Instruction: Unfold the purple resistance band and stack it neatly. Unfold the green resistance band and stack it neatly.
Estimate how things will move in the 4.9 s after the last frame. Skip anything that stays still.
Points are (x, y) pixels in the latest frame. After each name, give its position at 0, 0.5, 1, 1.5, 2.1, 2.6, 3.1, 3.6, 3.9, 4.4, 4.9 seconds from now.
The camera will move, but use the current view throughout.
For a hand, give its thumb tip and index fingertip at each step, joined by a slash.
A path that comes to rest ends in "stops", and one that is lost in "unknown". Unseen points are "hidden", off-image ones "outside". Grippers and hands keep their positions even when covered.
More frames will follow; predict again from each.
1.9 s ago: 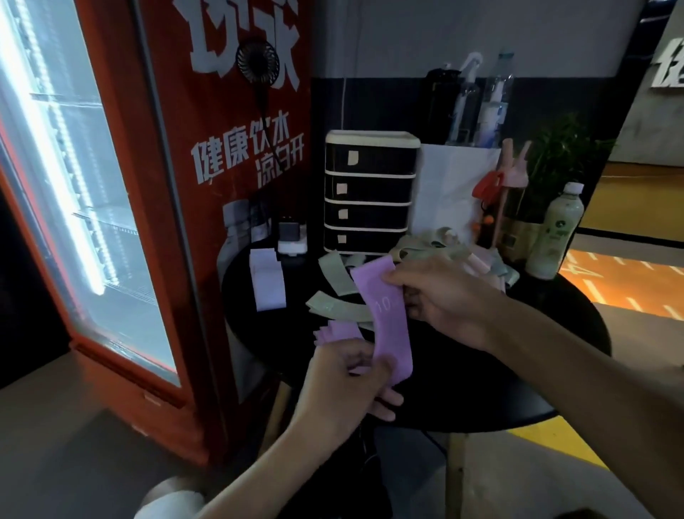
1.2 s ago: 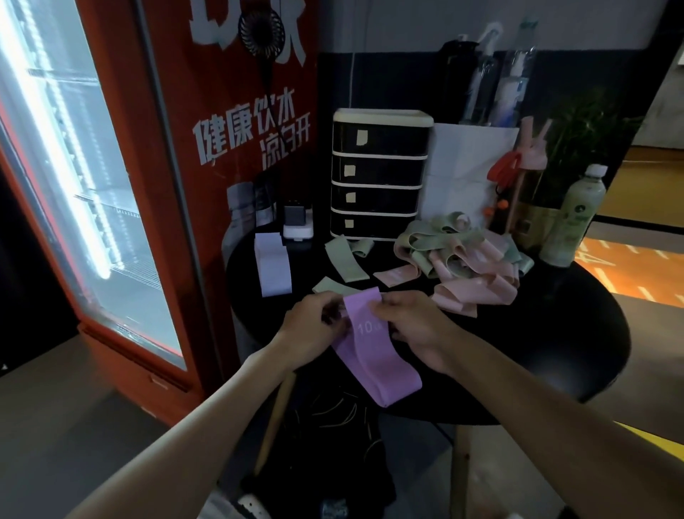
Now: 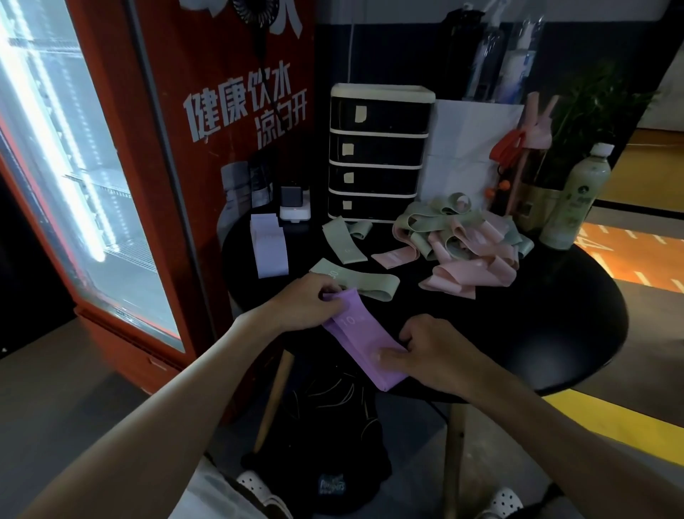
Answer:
purple resistance bands: (363, 337) (361, 338) (356, 318) (362, 326) (365, 316) (362, 315) (331, 184) (309, 187) (305, 198) (305, 202) (306, 204)
left hand: (345, 302)/(339, 306) (345, 308)/(337, 290) (336, 322)/(344, 297) (339, 331)/(338, 302) (339, 320)/(344, 301) (331, 318)/(331, 302) (314, 189)/(304, 163) (307, 204)/(305, 192) (307, 219)/(308, 207) (302, 222)/(302, 206) (306, 241)/(300, 237)
right hand: (373, 356)/(414, 354) (370, 353)/(392, 344) (394, 331)/(382, 308) (395, 337)/(376, 325) (393, 321)/(387, 302) (393, 319)/(388, 307) (341, 243)/(344, 252) (314, 231)/(325, 230) (311, 237)/(316, 234) (304, 248)/(306, 245) (303, 248)/(305, 243)

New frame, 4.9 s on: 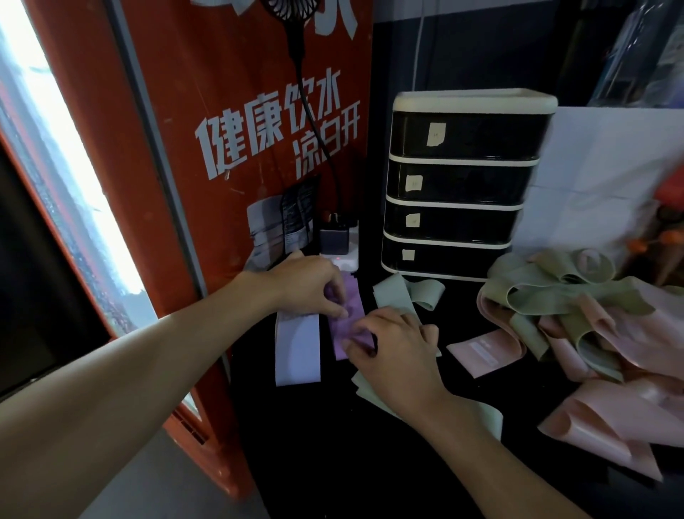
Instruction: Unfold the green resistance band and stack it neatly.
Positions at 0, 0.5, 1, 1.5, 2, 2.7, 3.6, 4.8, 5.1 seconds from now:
purple resistance bands: (347, 316) (404, 454) stops
green resistance band: (395, 405) (421, 405) (429, 414) (496, 424) outside outside outside outside outside
green resistance band: (402, 295) (402, 295) (402, 295) (402, 295) (402, 295) (402, 295) (402, 295) (430, 294) (442, 332)
left hand: (350, 313)/(342, 304) (382, 330)/(380, 340) (373, 374)/(359, 379) (427, 312)/(433, 319) (381, 291)/(383, 297) outside/(434, 500) outside/(430, 496) (464, 326)/(457, 330) (487, 322)/(474, 333)
right hand: (344, 334)/(347, 323) (445, 392)/(449, 378) (468, 440)/(477, 392) (477, 473)/(504, 463) outside outside outside (534, 458)/(524, 402) (537, 458)/(531, 407)

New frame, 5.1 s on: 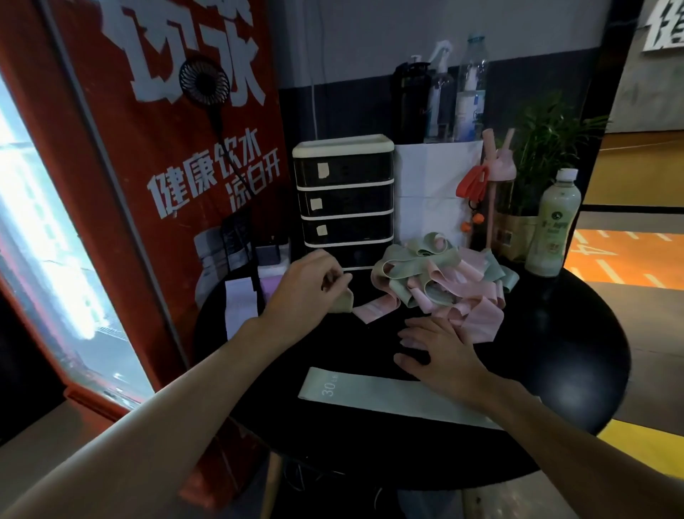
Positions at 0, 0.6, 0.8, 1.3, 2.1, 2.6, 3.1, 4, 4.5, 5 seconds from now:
green resistance band: (341, 297) (352, 272) (351, 253) (353, 268) (410, 374) (412, 398) (413, 399) (419, 400) stops
green resistance band: hidden hidden hidden hidden hidden hidden hidden (400, 275) (390, 265) (386, 263)
left hand: (346, 275)/(341, 282) (337, 225)/(357, 195) (344, 197)/(344, 165) (307, 181)/(303, 179) (311, 338)/(303, 327) (315, 372)/(313, 368) (317, 378)/(319, 375) (421, 395)/(407, 387) (416, 393)/(405, 382) (409, 384)/(402, 379)
right hand: (392, 352)/(395, 330) (360, 242)/(353, 227) (358, 220)/(351, 235) (371, 307)/(364, 287) (511, 366)/(522, 359) (519, 390)/(519, 383) (522, 406)/(515, 399) (435, 302)/(433, 301) (382, 296)/(378, 289) (389, 268)/(382, 253)

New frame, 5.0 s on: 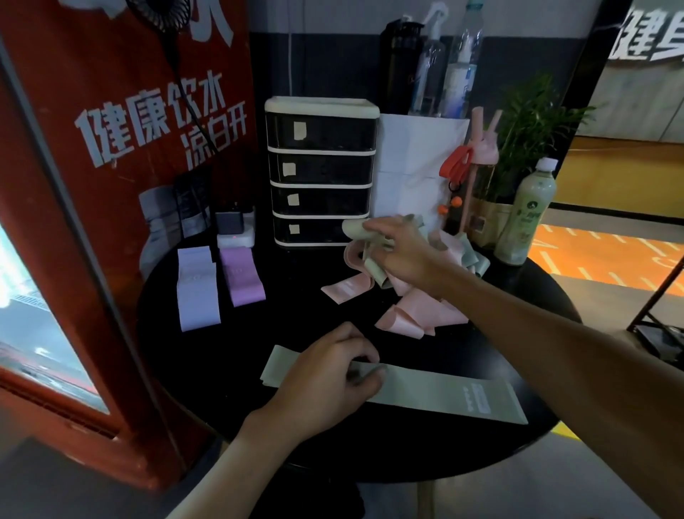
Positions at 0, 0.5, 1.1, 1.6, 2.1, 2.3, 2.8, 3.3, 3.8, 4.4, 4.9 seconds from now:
green resistance band: (366, 241) (384, 225) (400, 236) (394, 249) (370, 265) (376, 270) (359, 281) (347, 273) (352, 263) (371, 261) (381, 245)
left hand: (387, 371)/(377, 364) (366, 230)/(354, 184) (367, 187)/(358, 157) (375, 195)/(374, 183) (363, 188)/(368, 182) (371, 189)/(396, 200) (361, 180)/(380, 181) (359, 158)/(345, 158) (356, 157)/(355, 143) (388, 157)/(394, 165) (391, 124)/(396, 118)
right hand: (369, 246)/(362, 230) (411, 197)/(389, 162) (412, 191)/(400, 147) (422, 193)/(425, 143) (395, 220)/(394, 184) (395, 200)/(392, 172) (390, 220)/(387, 182) (372, 236)/(381, 179) (381, 228)/(386, 202) (415, 168)/(415, 163) (406, 145)/(419, 116)

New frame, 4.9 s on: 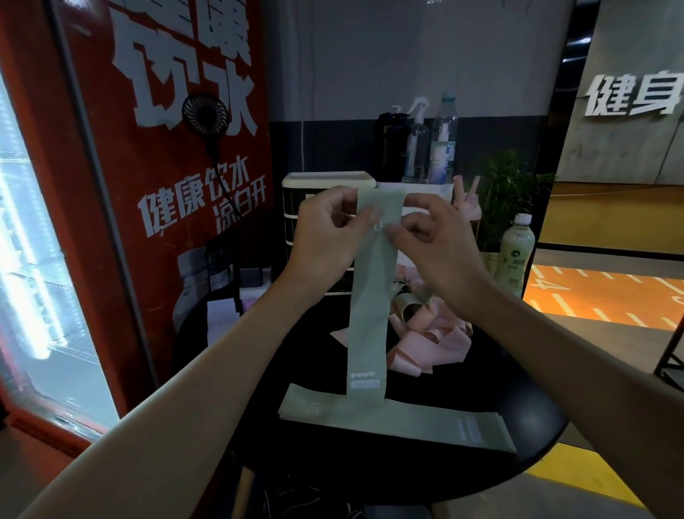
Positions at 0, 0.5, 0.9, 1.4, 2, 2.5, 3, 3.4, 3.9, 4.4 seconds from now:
green resistance band: (372, 294) (377, 283) (372, 313) (389, 366) (389, 413) (396, 417) stops
left hand: (374, 208)/(378, 203) (358, 194)/(358, 195) (307, 230)/(306, 237) (292, 320)/(299, 316) (297, 385)/(304, 379) (333, 405)/(331, 385) (392, 430)/(393, 411) (391, 430)/(393, 412) (390, 425)/(389, 397) (391, 427)/(391, 400)
right hand: (385, 222)/(395, 200) (369, 291)/(385, 249) (412, 349)/(401, 334) (481, 373)/(484, 377) (478, 432)/(480, 415) (481, 453)/(477, 408) (477, 449)/(476, 420) (442, 367)/(441, 360) (396, 306)/(400, 297) (418, 284)/(415, 280)

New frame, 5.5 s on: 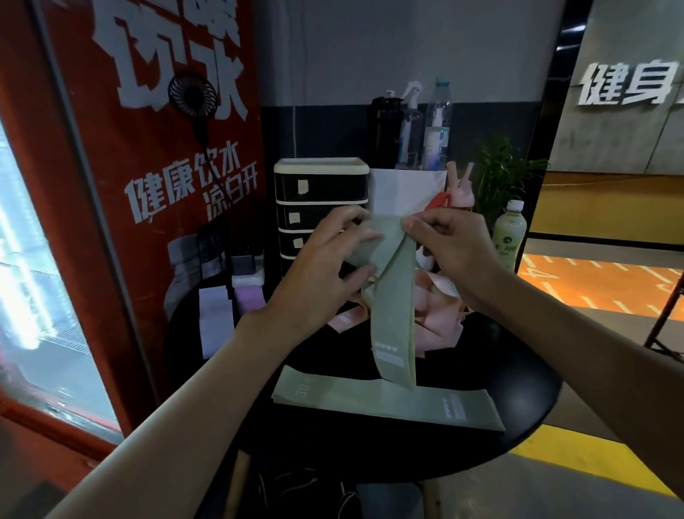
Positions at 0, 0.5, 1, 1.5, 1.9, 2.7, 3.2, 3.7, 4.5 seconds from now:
green resistance band: (392, 294) (405, 284) (384, 287) (384, 264) (378, 285) (384, 382) (382, 396) (383, 399) (390, 401)
left hand: (371, 267)/(375, 235) (382, 240)/(382, 235) (378, 199)/(371, 214) (367, 182)/(362, 199) (323, 210)/(317, 220) (289, 352)/(281, 357) (287, 363)/(284, 365) (308, 371)/(305, 369) (385, 400)/(377, 389)
right hand: (408, 220)/(402, 224) (407, 229)/(407, 261) (399, 258)/(393, 259) (394, 277)/(385, 276) (408, 311)/(399, 289) (471, 381)/(474, 381) (472, 395)/(469, 382) (467, 398)/(460, 395) (373, 306)/(377, 301)

